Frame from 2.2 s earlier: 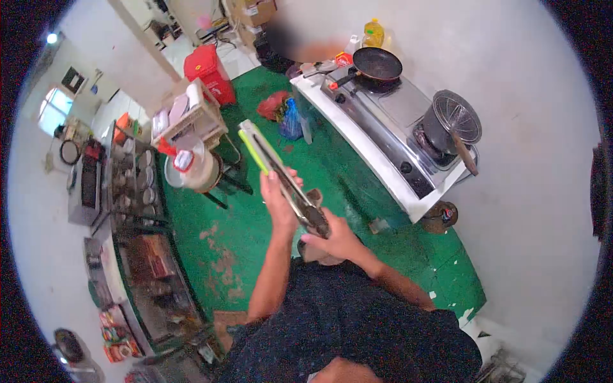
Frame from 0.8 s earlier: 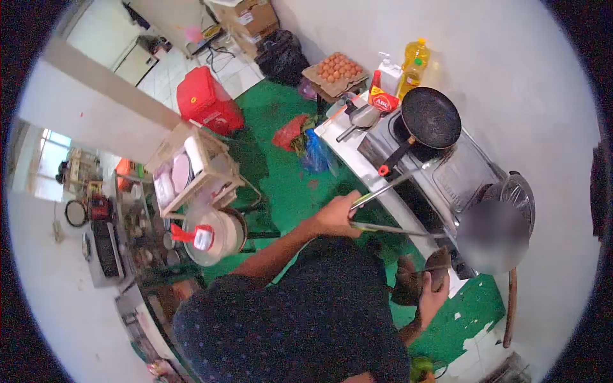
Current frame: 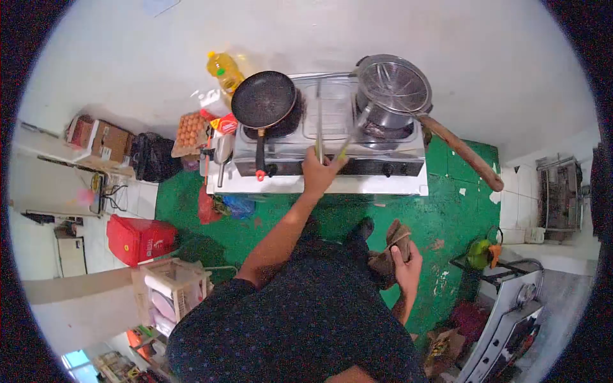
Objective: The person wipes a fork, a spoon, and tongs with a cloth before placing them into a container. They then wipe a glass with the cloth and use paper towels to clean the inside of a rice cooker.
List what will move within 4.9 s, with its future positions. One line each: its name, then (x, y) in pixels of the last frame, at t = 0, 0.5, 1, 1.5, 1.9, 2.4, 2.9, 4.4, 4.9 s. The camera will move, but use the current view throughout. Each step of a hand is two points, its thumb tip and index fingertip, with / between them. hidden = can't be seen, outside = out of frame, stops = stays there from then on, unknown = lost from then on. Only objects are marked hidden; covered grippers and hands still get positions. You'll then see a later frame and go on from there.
metal tongs with green grips: (336, 134) (331, 115) (330, 107) (323, 112) (324, 111) (328, 115) (328, 115) hidden hidden
brown cloth: (390, 254) (424, 247) (396, 222) (349, 184) (360, 191) (386, 204) (437, 227) (557, 208) (568, 199)
left hand: (345, 159)/(322, 153) (351, 134)/(334, 138) (340, 131)/(320, 123) (333, 134)/(310, 119) (331, 134)/(311, 117) (356, 149)/(339, 128) (445, 214)/(438, 213) (555, 214)/(555, 212) (570, 182)/(567, 182)
right hand: (395, 248)/(400, 242) (429, 242)/(432, 237) (397, 220)/(401, 216) (348, 190)/(355, 181) (358, 198)/(365, 192) (393, 204)/(393, 201) (439, 226)/(447, 218) (559, 215)/(556, 211) (570, 201)/(567, 201)

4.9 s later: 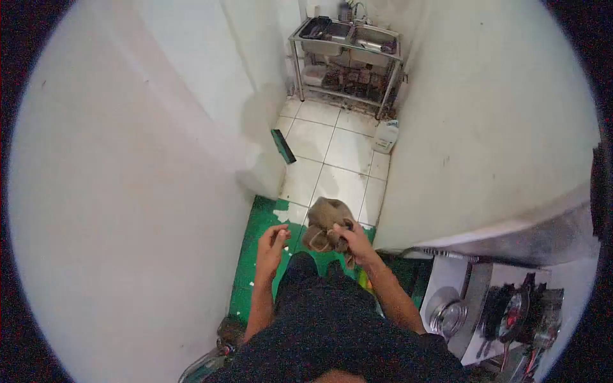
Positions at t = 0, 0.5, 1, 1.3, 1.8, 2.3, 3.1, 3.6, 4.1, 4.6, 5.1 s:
brown cloth: (329, 225) (311, 120) (342, 73) (351, 51) (361, 38) (372, 39) (377, 37) (365, 28) (342, 12) outside outside
small clear glass bowl: hidden hidden hidden hidden (314, 31) (314, 31) (312, 37) (308, 20) (312, 6) outside outside
left hand: (285, 232)/(286, 227) (305, 114)/(303, 117) (335, 68)/(333, 68) (340, 50)/(338, 49) (354, 33)/(353, 36) (337, 26)/(336, 29) (314, 36)/(311, 36) (309, 18)/(311, 19) (305, 2)/(312, 2) outside outside
right hand: (335, 226)/(334, 220) (314, 118)/(318, 119) (342, 73)/(343, 76) (353, 50)/(352, 51) (361, 38)/(363, 40) (373, 36)/(376, 41) (378, 34)/(382, 40) (366, 25)/(369, 29) (343, 11)/(346, 13) outside outside

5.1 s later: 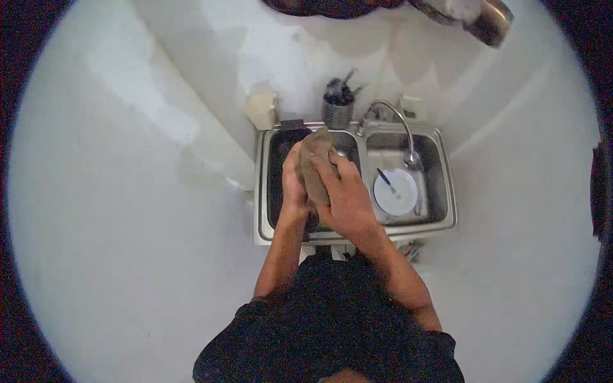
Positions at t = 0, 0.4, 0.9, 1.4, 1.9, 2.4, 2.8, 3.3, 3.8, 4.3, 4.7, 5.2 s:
brown cloth: (315, 165) (403, 234) (473, 368) outside outside outside hidden hidden hidden hidden hidden hidden
small clear glass bowl: (301, 165) (401, 213) (480, 361) outside outside outside outside outside hidden hidden hidden hidden
left hand: (297, 146)/(317, 139) (404, 193)/(415, 191) (496, 355)/(494, 354) outside outside outside unknown
right hand: (318, 195)/(318, 157) (405, 227)/(405, 209) (465, 371)/(483, 367) outside outside unknown

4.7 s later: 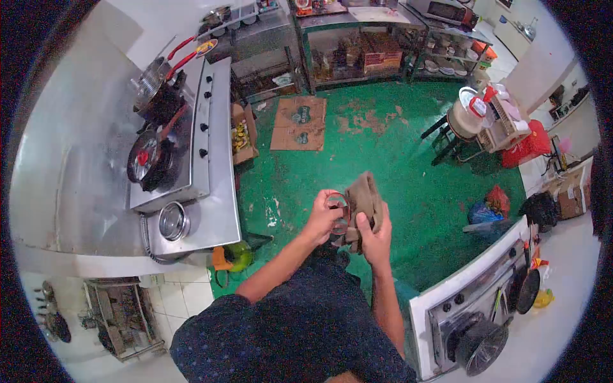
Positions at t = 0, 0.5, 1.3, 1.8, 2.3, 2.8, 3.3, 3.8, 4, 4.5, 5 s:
brown cloth: (362, 206) (382, 103) (430, 55) (442, 41) (434, 25) (434, 14) (456, 19) (462, 22) (463, 21) (475, 29) (480, 40)
small clear glass bowl: (337, 214) (364, 112) (419, 64) (436, 52) (425, 19) (424, 14) (445, 19) (461, 19) (463, 19) (471, 23) (474, 36)
left hand: (344, 210)/(339, 193) (370, 103)/(367, 107) (414, 54)/(415, 58) (430, 40)/(431, 45) (419, 11)/(423, 16) (420, 6)/(424, 13) (441, 12)/(446, 21) (464, 19)/(463, 20) (465, 18)/(465, 19) (471, 20)/(473, 25) (473, 33)/(475, 37)
right hand: (358, 214)/(367, 200) (380, 110)/(386, 100) (430, 56)/(430, 53) (442, 40)/(442, 40) (436, 20)/(434, 23) (433, 12)/(432, 12) (454, 18)/(453, 17) (460, 22)/(462, 22) (463, 22)/(464, 22) (475, 27)/(477, 30) (480, 38)/(478, 40)

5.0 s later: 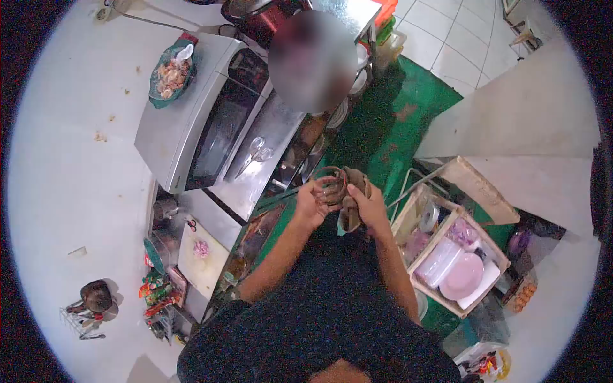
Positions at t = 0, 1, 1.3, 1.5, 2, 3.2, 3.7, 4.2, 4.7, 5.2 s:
brown cloth: (352, 196) (341, 168) (351, 192) (353, 204) (361, 227) (338, 172) (289, 211) (249, 211) (267, 185) (351, 104)
small clear glass bowl: (329, 187) (315, 161) (316, 166) (309, 155) hidden hidden hidden hidden hidden hidden
left hand: (320, 184)/(333, 177) (313, 167)/(315, 159) (316, 173)/(315, 171) (308, 158)/(308, 157) (307, 140)/(301, 137) (340, 167)/(337, 156) (283, 202)/(284, 198) (237, 211)/(237, 199) (256, 192)/(259, 178) (331, 121)/(330, 113)
right hand: (350, 185)/(349, 179) (351, 151)/(349, 152) (360, 174)/(359, 173) (362, 190)/(360, 190) (368, 216)/(370, 218) (345, 161)/(343, 154) (289, 209)/(288, 200) (248, 204)/(251, 195) (257, 191)/(258, 164) (350, 102)/(346, 82)

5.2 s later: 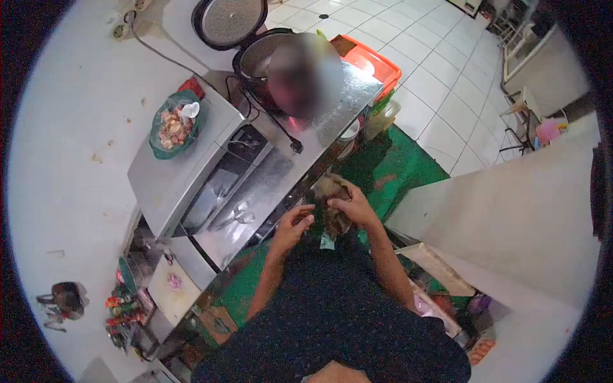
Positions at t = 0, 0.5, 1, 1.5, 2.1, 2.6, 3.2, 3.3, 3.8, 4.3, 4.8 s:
brown cloth: (332, 203) (306, 131) (364, 58) (354, 65) (352, 71) (322, 102) (319, 101) (319, 104) (268, 170) hidden hidden
left hand: (312, 216)/(313, 206) (318, 171)/(314, 167) (300, 140)/(288, 135) (303, 136)/(291, 134) (334, 102)/(328, 103) (323, 107)/(310, 110) (322, 111)/(317, 115) (326, 135)/(321, 140) (347, 206)/(347, 207) (358, 320)/(363, 307) (378, 315)/(379, 309)
right hand: (332, 203)/(332, 179) (314, 142)/(306, 127) (366, 67)/(365, 57) (357, 64)/(353, 56) (354, 71)/(351, 68) (334, 97)/(321, 91) (331, 104)/(321, 99) (330, 105)/(319, 99) (293, 154)/(270, 155) (265, 210)/(260, 202) (264, 313)/(263, 306)

